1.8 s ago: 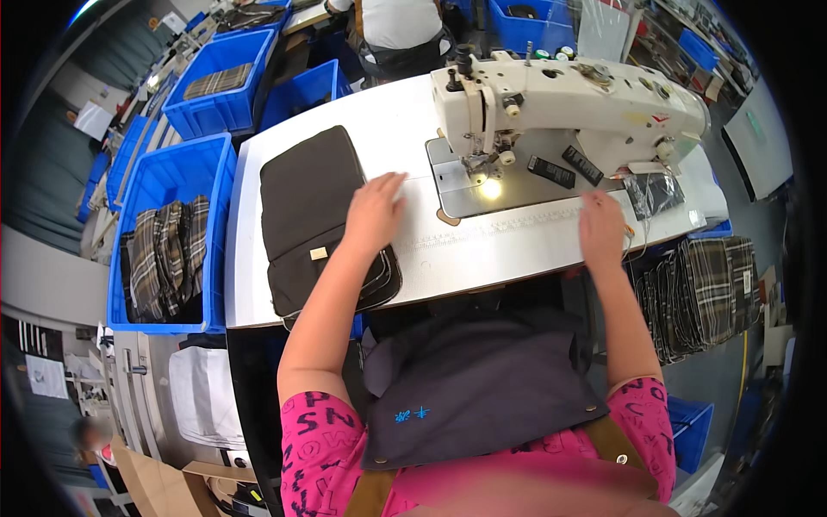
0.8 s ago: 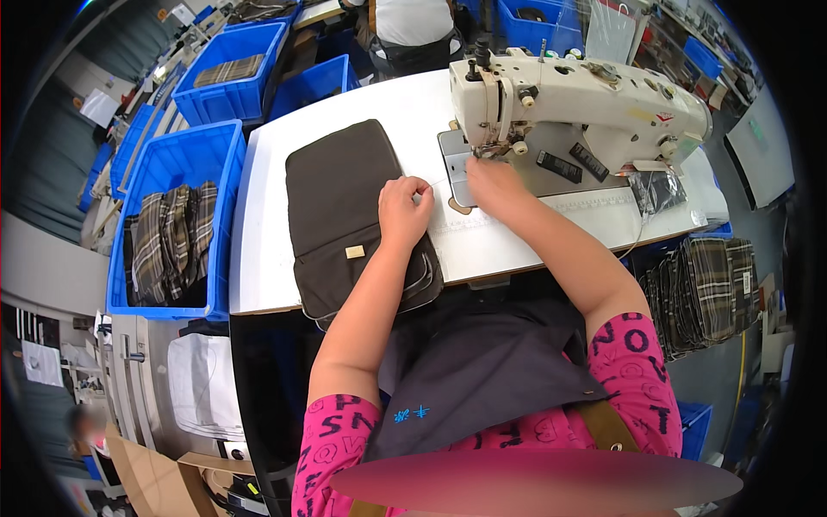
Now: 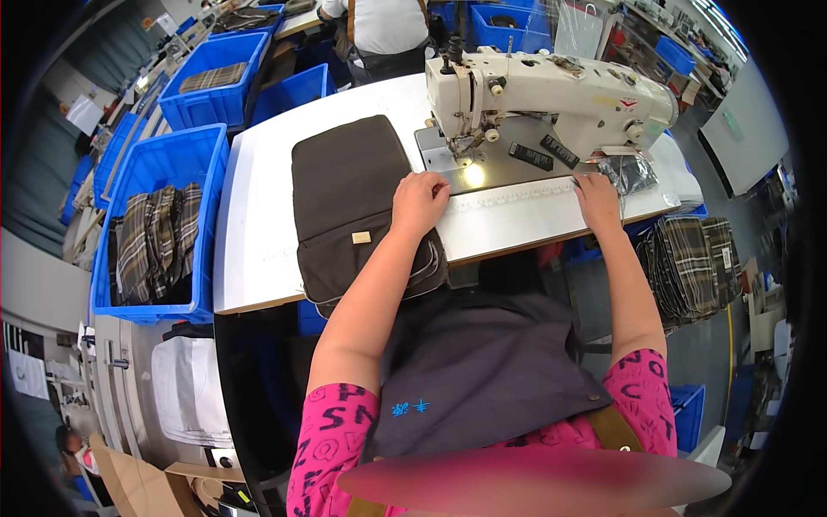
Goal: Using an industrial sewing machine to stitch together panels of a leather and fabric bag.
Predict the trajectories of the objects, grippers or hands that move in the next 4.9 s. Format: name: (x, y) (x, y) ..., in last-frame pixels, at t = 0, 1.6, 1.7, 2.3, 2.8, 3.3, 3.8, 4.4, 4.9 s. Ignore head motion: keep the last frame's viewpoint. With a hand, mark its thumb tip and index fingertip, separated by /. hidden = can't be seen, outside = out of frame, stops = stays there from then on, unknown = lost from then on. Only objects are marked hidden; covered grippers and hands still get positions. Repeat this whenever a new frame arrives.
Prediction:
dark brown zippered bag panel: (360, 207) (366, 209) (365, 209) (367, 219) (394, 214) (397, 211) (401, 198) stops
orange-handled thread snips: (576, 185) (593, 197) stops
left hand: (445, 189)/(443, 190) (379, 248)/(384, 239) (390, 253)/(393, 241) (407, 194)/(410, 174) (440, 184)/(440, 163) (442, 177)/(439, 161) (458, 205)/(457, 188) (427, 184)/(428, 190) (419, 176)/(421, 184)
right hand: (577, 191)/(575, 176) (389, 283)/(387, 278) (390, 291)/(386, 285) (463, 226)/(455, 211) (470, 218)/(463, 192) (473, 203)/(468, 184) (483, 186)/(480, 178) (476, 184)/(472, 178) (466, 191)/(451, 174)

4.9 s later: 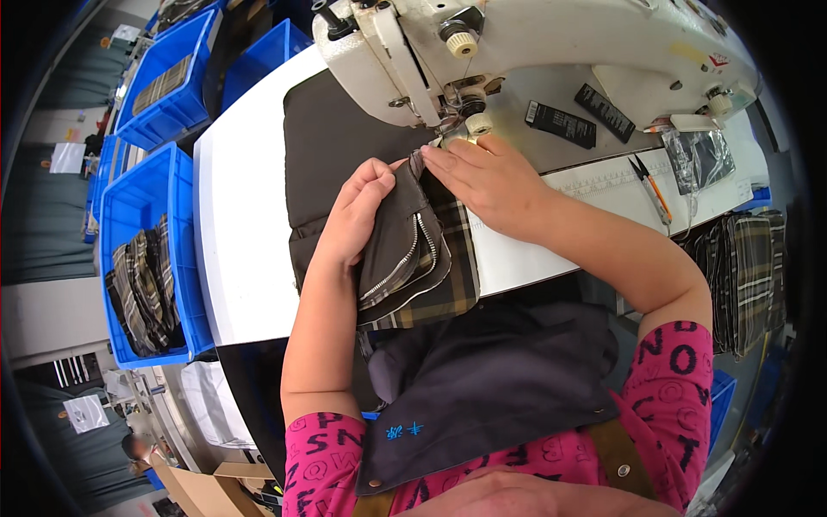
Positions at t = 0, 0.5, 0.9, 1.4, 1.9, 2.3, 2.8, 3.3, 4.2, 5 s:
dark brown zippered bag panel: (372, 200) (370, 202) (368, 196) (367, 196) (370, 196) (375, 202) (371, 185) (369, 180) (365, 162) (362, 145)
left hand: (388, 175)/(391, 187) (392, 172)/(396, 184) (395, 174)/(399, 184) (414, 187)/(416, 197) (433, 205)/(435, 196) (446, 214)/(452, 186) (437, 191)/(444, 163) (431, 190)/(444, 165) (428, 176)/(434, 147) (452, 206)/(441, 164)
right hand: (461, 185)/(436, 163) (462, 179)/(452, 161) (454, 169)/(439, 155) (448, 235)/(445, 228) (486, 195)/(463, 178) (487, 188)/(457, 169) (487, 187)/(459, 166) (487, 195)/(459, 177) (485, 175)/(458, 158) (490, 187)/(463, 173)

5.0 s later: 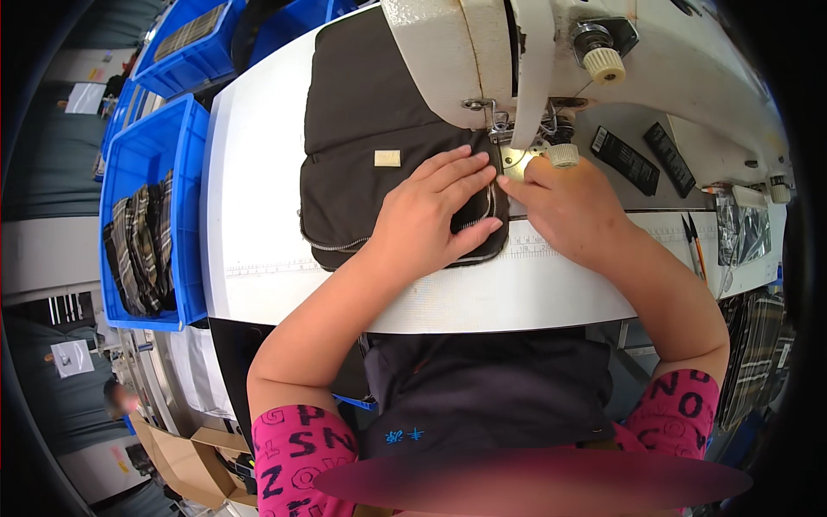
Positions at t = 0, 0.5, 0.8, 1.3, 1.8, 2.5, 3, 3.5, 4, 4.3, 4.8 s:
dark brown zippered bag panel: (401, 132) (398, 109) (399, 108) (395, 95) (390, 89) (390, 87) (387, 90) (386, 87) (361, 112) (348, 150) (351, 192)
left hand: (491, 221)/(488, 172) (487, 189)/(482, 145) (480, 193)/(488, 171) (476, 170)/(488, 153) (470, 163)/(483, 153) (465, 184)/(476, 166) (459, 196)/(480, 174) (444, 198)/(477, 176) (452, 191)/(486, 162) (465, 193)/(484, 152) (473, 199)/(483, 156)
right hand: (534, 207)/(509, 186) (535, 189)/(508, 165) (532, 206)/(508, 188) (532, 192)/(508, 168) (531, 186)/(505, 165) (517, 210)/(485, 184) (507, 218)/(487, 198) (515, 215)/(497, 186) (524, 198)/(502, 168) (524, 193)/(505, 159) (526, 199)/(509, 168)

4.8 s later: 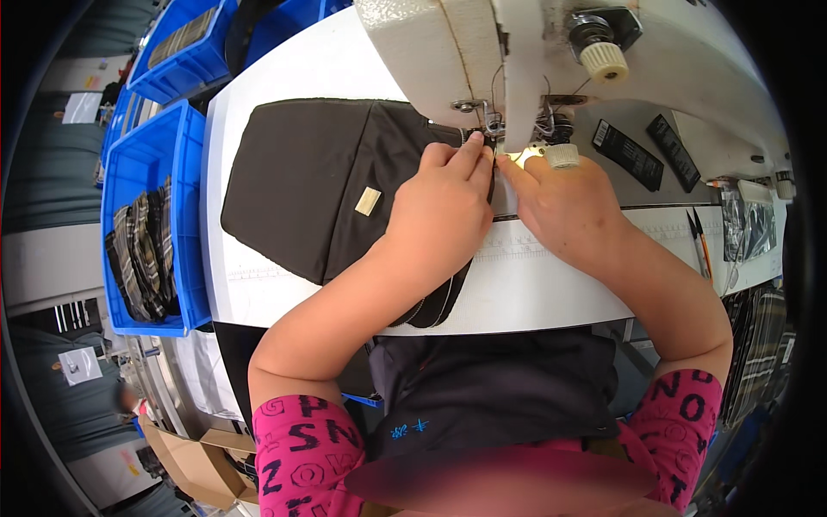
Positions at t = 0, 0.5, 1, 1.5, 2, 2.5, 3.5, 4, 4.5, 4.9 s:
dark brown zippered bag panel: (349, 194) (348, 197) (349, 205) (357, 215) (355, 211) (360, 218) (363, 213) (360, 190) (354, 176) (358, 175)
left hand: (472, 198)/(482, 153) (469, 193)/(484, 165) (472, 208)/(492, 167) (479, 239)/(488, 188) (476, 258)/(495, 196) (461, 243)/(490, 203) (470, 219)/(500, 182) (472, 217)/(489, 185) (480, 221)/(485, 174) (475, 240)/(495, 206)
right hand: (527, 196)/(509, 165) (517, 220)/(502, 206) (521, 227)/(499, 203) (523, 253)/(496, 230) (516, 253)/(501, 234) (514, 253)/(492, 229) (532, 236)/(515, 219) (536, 236)/(516, 220) (532, 232)/(513, 213) (526, 252)/(517, 243)

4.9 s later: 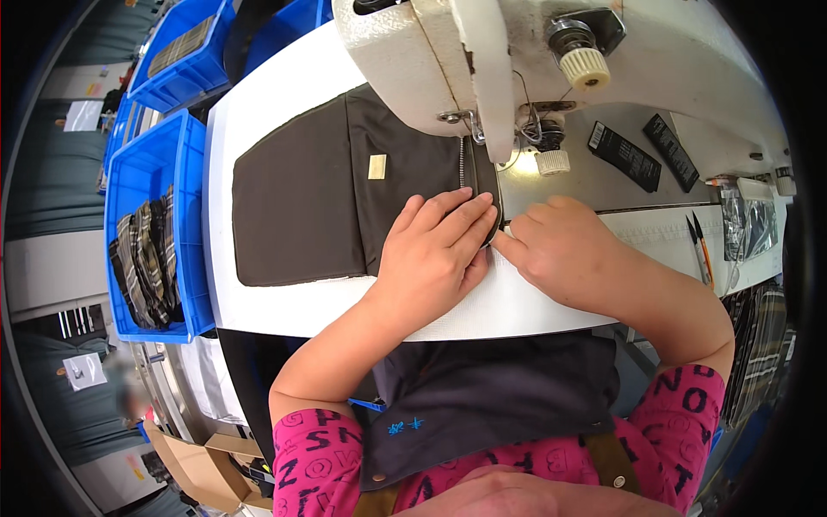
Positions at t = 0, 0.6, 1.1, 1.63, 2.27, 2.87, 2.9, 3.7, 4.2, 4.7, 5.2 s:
dark brown zippered bag panel: (355, 184) (358, 182) (354, 167) (352, 160) (346, 150) (347, 149) (347, 149) (340, 175) (355, 238) (368, 247) (384, 246)
left hand: (472, 246)/(492, 212) (477, 241)/(497, 213) (468, 222)/(495, 193) (472, 214)/(484, 191) (467, 194)/(484, 164) (466, 191)/(471, 179) (466, 191)/(471, 179) (463, 198)/(481, 167) (482, 193)/(483, 168) (465, 178)/(480, 163) (449, 161)/(462, 150)
right hand: (524, 257)/(515, 248) (522, 257)/(514, 249) (522, 240)/(495, 224) (519, 238)/(496, 217) (522, 217)/(492, 193) (517, 215)/(490, 186) (517, 215)/(490, 186) (526, 206)/(500, 170) (528, 190)/(508, 160) (530, 194)/(528, 188) (522, 209)/(507, 193)

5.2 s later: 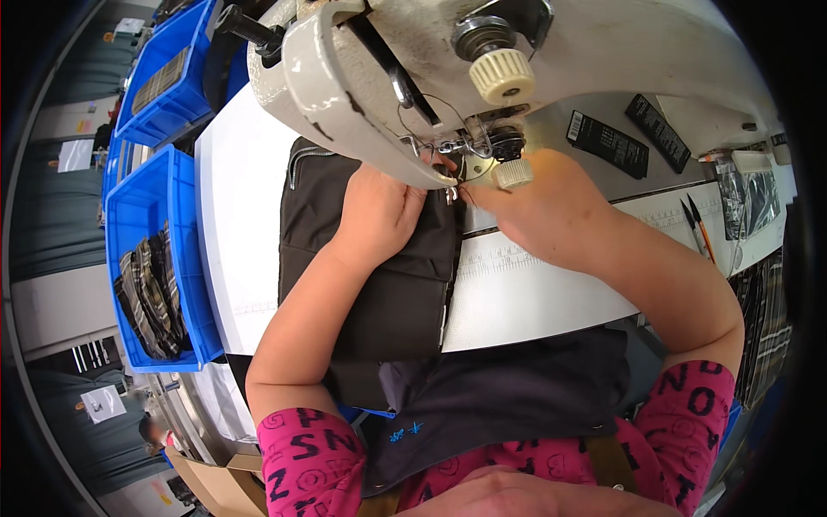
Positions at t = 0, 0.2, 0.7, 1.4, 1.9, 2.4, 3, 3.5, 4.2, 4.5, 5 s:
dark brown zippered bag panel: (368, 265) (376, 267) (385, 277) (393, 273) (394, 275) (393, 269) (391, 265) (391, 266) (393, 268) (393, 269) (396, 263)
left hand: (424, 171)/(437, 158) (424, 175)/(438, 163) (440, 202)/(455, 180) (439, 208)/(465, 179) (435, 200)/(449, 185) (442, 190)/(434, 175) (458, 203)/(455, 185) (455, 203)/(439, 191) (449, 220)/(464, 208) (444, 211)/(449, 202) (464, 216)/(460, 172)
right hand: (505, 211)/(488, 197) (500, 226)/(471, 206) (511, 232)/(489, 217) (526, 219)/(507, 209) (499, 256)/(498, 243) (483, 196)/(476, 188) (499, 195)/(499, 187) (488, 187)/(503, 178) (522, 173)/(518, 166) (499, 199)/(495, 191) (506, 207)/(501, 197)

